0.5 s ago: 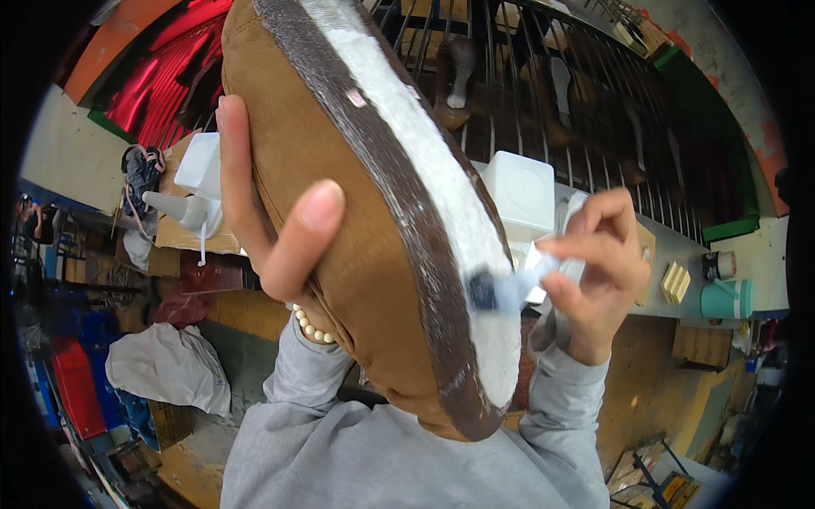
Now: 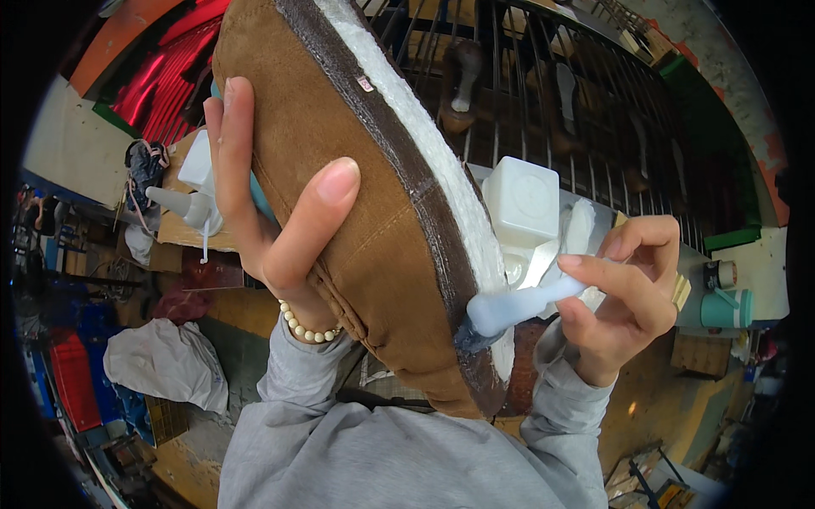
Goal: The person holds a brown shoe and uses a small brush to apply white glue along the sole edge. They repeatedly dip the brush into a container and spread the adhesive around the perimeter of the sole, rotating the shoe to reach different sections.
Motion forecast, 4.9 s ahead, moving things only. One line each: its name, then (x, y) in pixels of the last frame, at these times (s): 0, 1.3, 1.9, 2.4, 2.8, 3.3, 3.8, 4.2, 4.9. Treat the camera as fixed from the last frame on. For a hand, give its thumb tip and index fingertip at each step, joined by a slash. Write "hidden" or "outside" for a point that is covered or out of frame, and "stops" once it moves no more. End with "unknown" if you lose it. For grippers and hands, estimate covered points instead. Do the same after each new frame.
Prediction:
brown suede shoe with white sole: (369, 210) (404, 236) (416, 233) (412, 260) (417, 255) (414, 278) (424, 318) (420, 319) (329, 110)
small white glue brush: (528, 302) (541, 345) (541, 318) (546, 360) (535, 287) (532, 337) (480, 313) (450, 287) (625, 245)
left hand: (394, 197)/(343, 169) (413, 180)/(360, 128) (413, 177)/(365, 120) (382, 179)/(354, 125) (397, 192)/(367, 130) (421, 233)/(393, 160) (441, 361)/(451, 260) (395, 355)/(437, 265) (302, 137)/(357, 120)
right hand: (531, 309)/(569, 258) (532, 335)/(561, 276) (549, 308)/(573, 249) (536, 347)/(567, 290) (540, 300)/(567, 234) (522, 330)/(546, 259) (486, 304)/(490, 234) (470, 289)/(467, 228) (606, 250)/(612, 242)

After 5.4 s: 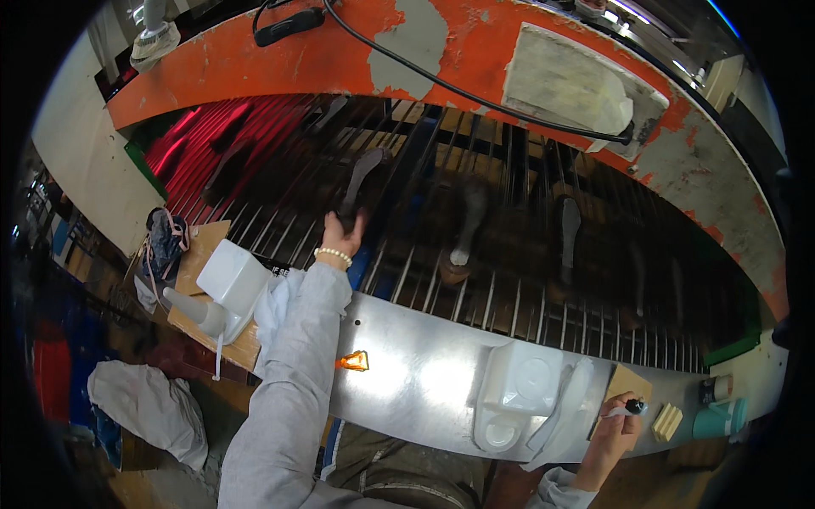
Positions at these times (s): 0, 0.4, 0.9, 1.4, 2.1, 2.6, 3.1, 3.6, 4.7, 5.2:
brown suede shoe with white sole: (360, 185) (355, 203) stops
brown suede shoe with white sole: (465, 229) (470, 213) (430, 273) (350, 418) (357, 419) (410, 424) (388, 431) (302, 468) (445, 436) (460, 457)
small white glue brush: (624, 408) (629, 406) (633, 413) (522, 438) (537, 445) outside (505, 481) (518, 437) (509, 475) (556, 436)
left hand: (334, 204)/(349, 201) (481, 261)/(467, 207) (357, 248)/(417, 234) (311, 355)/(412, 353) (282, 393)/(331, 355) (312, 434)/(363, 386) (320, 386)/(371, 365) (211, 445)/(321, 364) outside/(431, 425) outside/(462, 473)
right hand: (621, 413)/(616, 405) (629, 415)/(611, 406) (624, 426)/(612, 416) (531, 444)/(541, 437) (545, 449)/(552, 443) (509, 494)/(529, 480) (512, 484)/(523, 470) (528, 445)/(539, 438) (503, 482)/(550, 460) (549, 457)/(598, 438)

